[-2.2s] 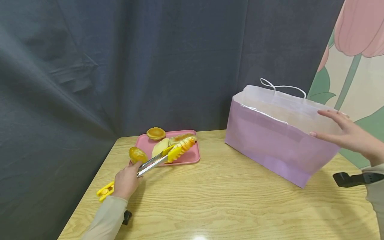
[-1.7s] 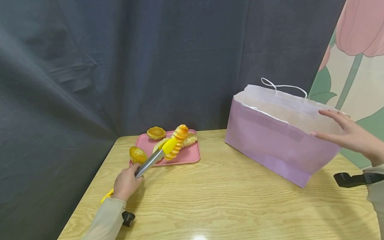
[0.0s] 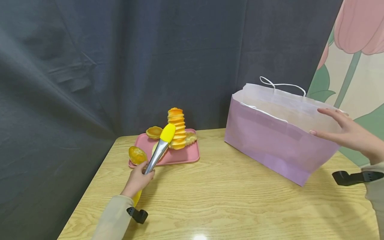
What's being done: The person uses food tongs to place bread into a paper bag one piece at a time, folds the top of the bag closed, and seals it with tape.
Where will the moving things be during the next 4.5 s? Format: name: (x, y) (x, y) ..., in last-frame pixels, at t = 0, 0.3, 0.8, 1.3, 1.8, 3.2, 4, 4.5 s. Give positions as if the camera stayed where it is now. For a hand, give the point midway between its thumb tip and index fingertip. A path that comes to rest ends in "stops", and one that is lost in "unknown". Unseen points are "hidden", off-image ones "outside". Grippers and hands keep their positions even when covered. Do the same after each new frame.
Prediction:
metal food tongs with yellow tips: (151, 165) (152, 163) (156, 160) (159, 158) (163, 155) (173, 146) (179, 140) (184, 136)
orange spiral bread: (177, 128) (180, 125) (185, 120) (188, 118) (191, 115) (202, 107) (207, 97) (211, 92)
left hand: (157, 169) (160, 166) (164, 162) (166, 159) (171, 157) (181, 150) (187, 141) (193, 137)

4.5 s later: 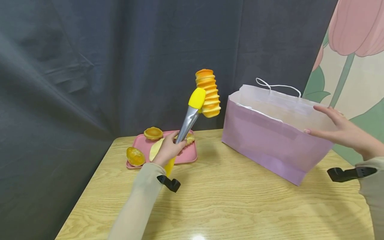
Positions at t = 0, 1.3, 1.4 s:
metal food tongs with yellow tips: (182, 137) (194, 125) hidden
orange spiral bread: (208, 93) (219, 79) hidden
left hand: (190, 137) (204, 129) unknown

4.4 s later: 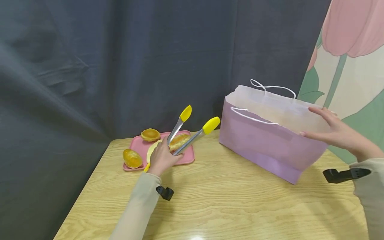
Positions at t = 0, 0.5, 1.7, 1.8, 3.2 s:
metal food tongs with yellow tips: (178, 143) (159, 157) (154, 160) (153, 160) hidden
left hand: (181, 146) (162, 159) (157, 164) (156, 163) unknown

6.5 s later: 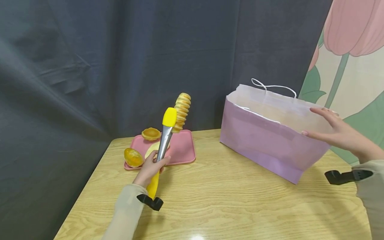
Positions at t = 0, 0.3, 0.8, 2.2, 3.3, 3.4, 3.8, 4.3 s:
metal food tongs with yellow tips: (161, 154) (162, 154) (165, 153) (174, 143) (183, 137) (183, 137) (185, 135) hidden
long golden ridged bread: (181, 113) (181, 112) (186, 110) (197, 102) (209, 98) (209, 98) (214, 97) hidden
left hand: (171, 155) (171, 155) (175, 155) (184, 146) (191, 140) (191, 139) (193, 137) unknown

